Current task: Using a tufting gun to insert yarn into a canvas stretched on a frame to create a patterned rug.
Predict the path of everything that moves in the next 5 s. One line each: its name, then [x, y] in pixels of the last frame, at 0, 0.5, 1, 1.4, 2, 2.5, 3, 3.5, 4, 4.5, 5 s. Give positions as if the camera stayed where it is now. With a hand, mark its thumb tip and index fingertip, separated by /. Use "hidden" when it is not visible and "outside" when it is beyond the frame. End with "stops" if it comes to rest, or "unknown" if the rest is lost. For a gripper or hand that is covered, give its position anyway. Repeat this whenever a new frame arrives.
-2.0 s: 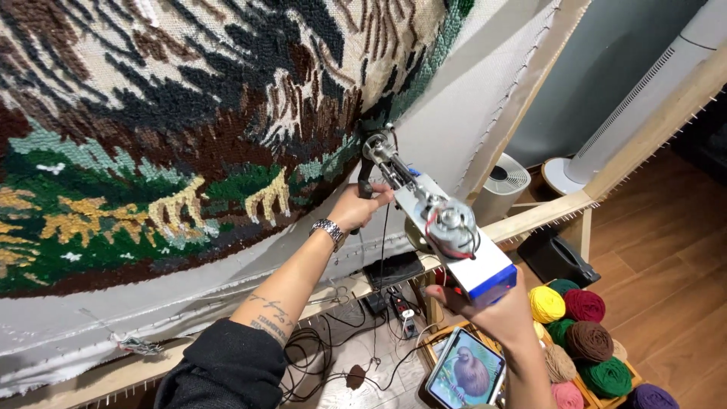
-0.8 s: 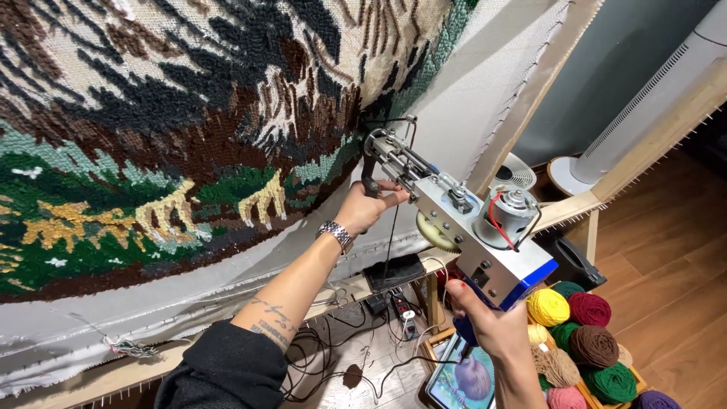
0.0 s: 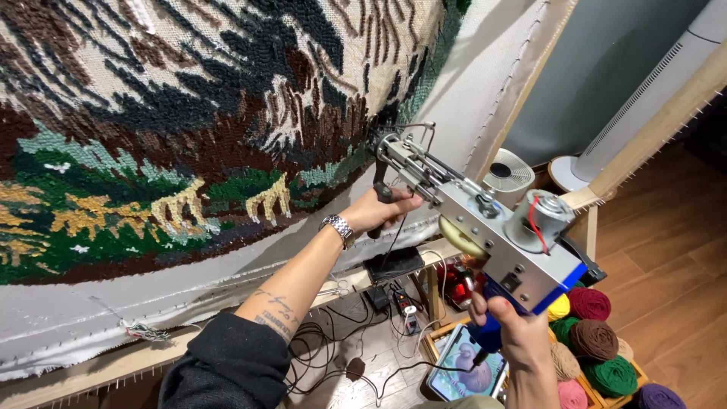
silver and blue tufting gun: [486, 227] [529, 264] [538, 269] [530, 270] [511, 263] [505, 255] [510, 254] [496, 235] [464, 211] stops
left hand: [418, 203]/[419, 203] [449, 229]/[448, 233] [375, 143]/[391, 145] [388, 179]/[393, 183] [433, 242]/[432, 228] [433, 234]/[427, 220] [431, 241]/[427, 246] [429, 232]/[428, 228] [417, 198]/[415, 198] [407, 193]/[401, 191] [412, 188]/[407, 187]
right hand: [491, 299]/[486, 266] [556, 365]/[523, 299] [557, 371]/[537, 313] [551, 374]/[539, 317] [537, 369]/[522, 303] [533, 361]/[513, 294] [538, 358]/[519, 292] [521, 332]/[509, 275] [444, 280]/[468, 252] [443, 266]/[456, 255] [446, 263]/[472, 269]

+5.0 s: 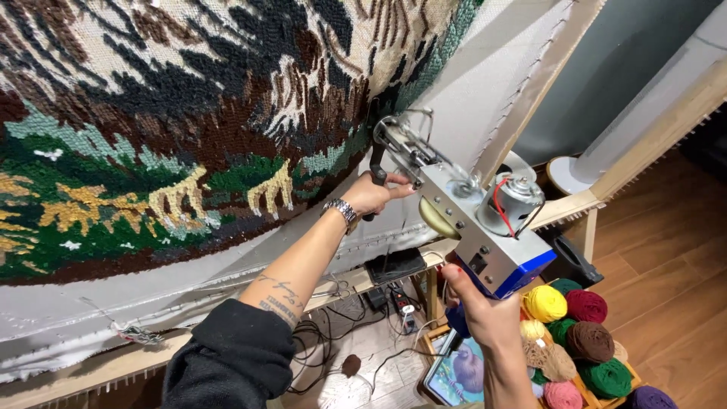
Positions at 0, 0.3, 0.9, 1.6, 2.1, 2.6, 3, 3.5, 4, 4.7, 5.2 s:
silver and blue tufting gun: [463, 210] [467, 209] [537, 268] [551, 276] [412, 263] [286, 262] [267, 273] [278, 288] [270, 298] [267, 306] [306, 311]
left hand: [414, 190]/[408, 189] [416, 188]/[411, 186] [456, 232]/[435, 231] [449, 244]/[454, 244] [337, 268]/[340, 264] [240, 302]/[230, 329] [215, 314]/[206, 319] [221, 319]/[216, 324] [212, 331]/[204, 341] [210, 343]/[200, 364] [254, 336]/[246, 325]
right hand: [452, 269]/[475, 274] [456, 266]/[466, 258] [549, 373]/[547, 317] outside/[549, 338] [492, 353]/[447, 285] [388, 158]/[388, 157] [380, 135]/[381, 132] [391, 139]/[387, 142] [397, 141]/[392, 144] [328, 249]/[320, 238] [361, 375]/[351, 325]

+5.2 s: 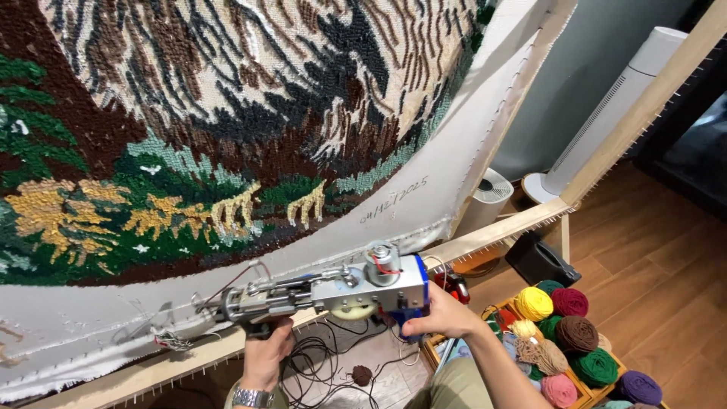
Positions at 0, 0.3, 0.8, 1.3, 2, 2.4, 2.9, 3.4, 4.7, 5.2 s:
silver and blue tufting gun: [341, 295] [397, 293] [492, 258] [559, 231] [559, 221] [559, 223] [555, 222] [560, 218] [550, 208] [531, 205]
left hand: [290, 325]/[282, 317] [333, 315]/[331, 310] [413, 263]/[417, 255] [466, 227]/[476, 229] [482, 217]/[483, 218] [476, 225]/[475, 230] [476, 225]/[474, 230] [484, 222]/[478, 214] [417, 151]/[427, 122] [416, 124]/[422, 116]
right hand: [402, 333]/[384, 301] [439, 342]/[428, 304] [517, 313]/[505, 300] [588, 284]/[576, 270] [587, 272]/[557, 266] [587, 274]/[572, 262] [583, 273]/[569, 249] [587, 268]/[575, 247] [569, 255]/[569, 240] [546, 255]/[541, 243]

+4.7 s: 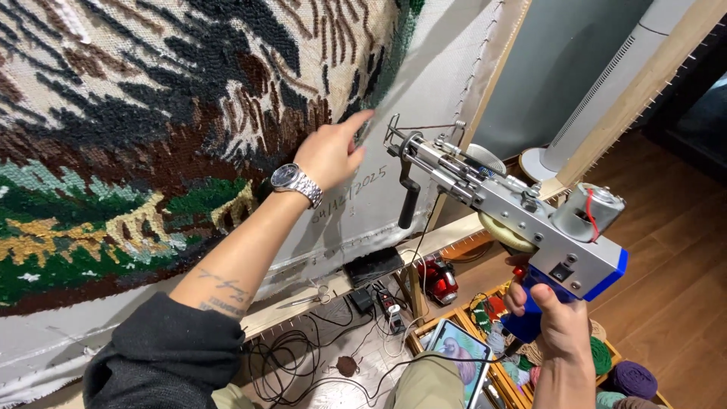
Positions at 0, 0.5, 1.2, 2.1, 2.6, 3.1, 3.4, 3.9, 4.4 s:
silver and blue tufting gun: [517, 218] [496, 211] [482, 200] [464, 197] [461, 197] [447, 201] [450, 191] [451, 187] [455, 183]
left hand: [362, 147]/[373, 111] [356, 115]/[365, 105] [355, 120]/[364, 108] [376, 183]/[371, 189] [371, 172]/[365, 186] [373, 171]/[364, 193] [369, 168]/[359, 190] [369, 166]/[360, 188] [366, 162]/[358, 186]
right hand: [534, 281]/[540, 256] [510, 276]/[508, 256] [487, 267]/[498, 248] [458, 257]/[469, 250] [445, 253]/[464, 237] [444, 260]/[469, 220] [447, 262]/[468, 216] [445, 257]/[468, 216] [443, 245]/[468, 245]

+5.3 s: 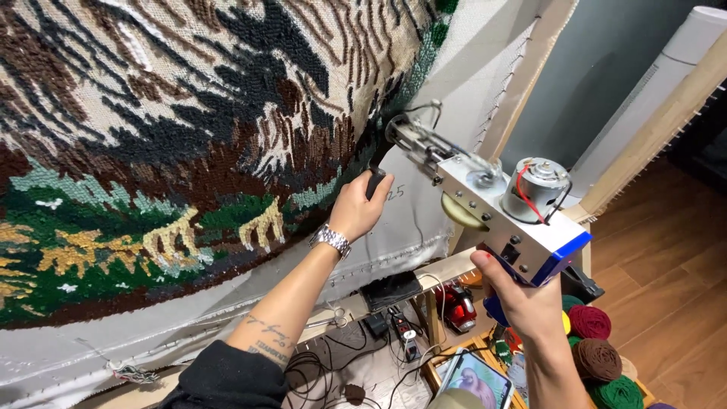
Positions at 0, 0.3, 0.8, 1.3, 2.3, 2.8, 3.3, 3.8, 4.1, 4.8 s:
silver and blue tufting gun: [483, 199] [483, 200] [489, 202] [541, 240] [507, 218] [487, 203] [488, 198] [501, 202] [541, 229] [585, 242]
left hand: [390, 177]/[381, 198] [389, 176]/[377, 188] [412, 193]/[410, 184] [448, 228]/[450, 229] [435, 227]/[437, 223] [429, 200]/[424, 199] [430, 188]/[426, 185] [433, 196]/[433, 187] [452, 215]/[456, 211] [471, 237]/[465, 243]
right hand: [479, 256]/[494, 246] [474, 259]/[485, 261] [488, 260]/[496, 254] [555, 312]/[557, 274] [519, 284]/[529, 262] [486, 262]/[503, 242] [486, 256]/[505, 235] [507, 259]/[517, 245] [555, 298]/[557, 263] [621, 340]/[582, 284]

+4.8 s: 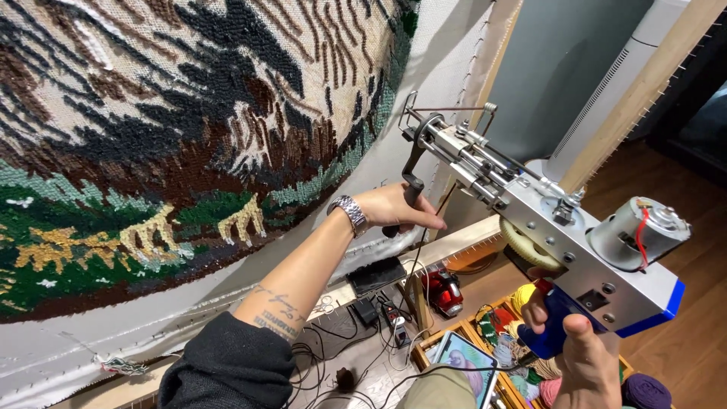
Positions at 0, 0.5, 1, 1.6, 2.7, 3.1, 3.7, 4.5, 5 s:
silver and blue tufting gun: [545, 227] [528, 224] [504, 214] [466, 194] [465, 186] [467, 177] [510, 218] [511, 219] [497, 213]
left hand: [442, 225]/[438, 231] [430, 227]/[428, 232] [420, 231]/[411, 237] [411, 197]/[412, 196] [413, 179]/[412, 175] [407, 168]/[408, 167] [435, 191]/[433, 183] [431, 210]/[432, 212] [426, 210]/[429, 204]
right hand: [572, 317]/[544, 267] [558, 306]/[547, 264] [527, 286]/[526, 247] [467, 259]/[490, 225] [462, 245]/[484, 223] [462, 233]/[465, 238] [526, 288]/[519, 257] [536, 294]/[526, 256] [517, 280]/[519, 244]

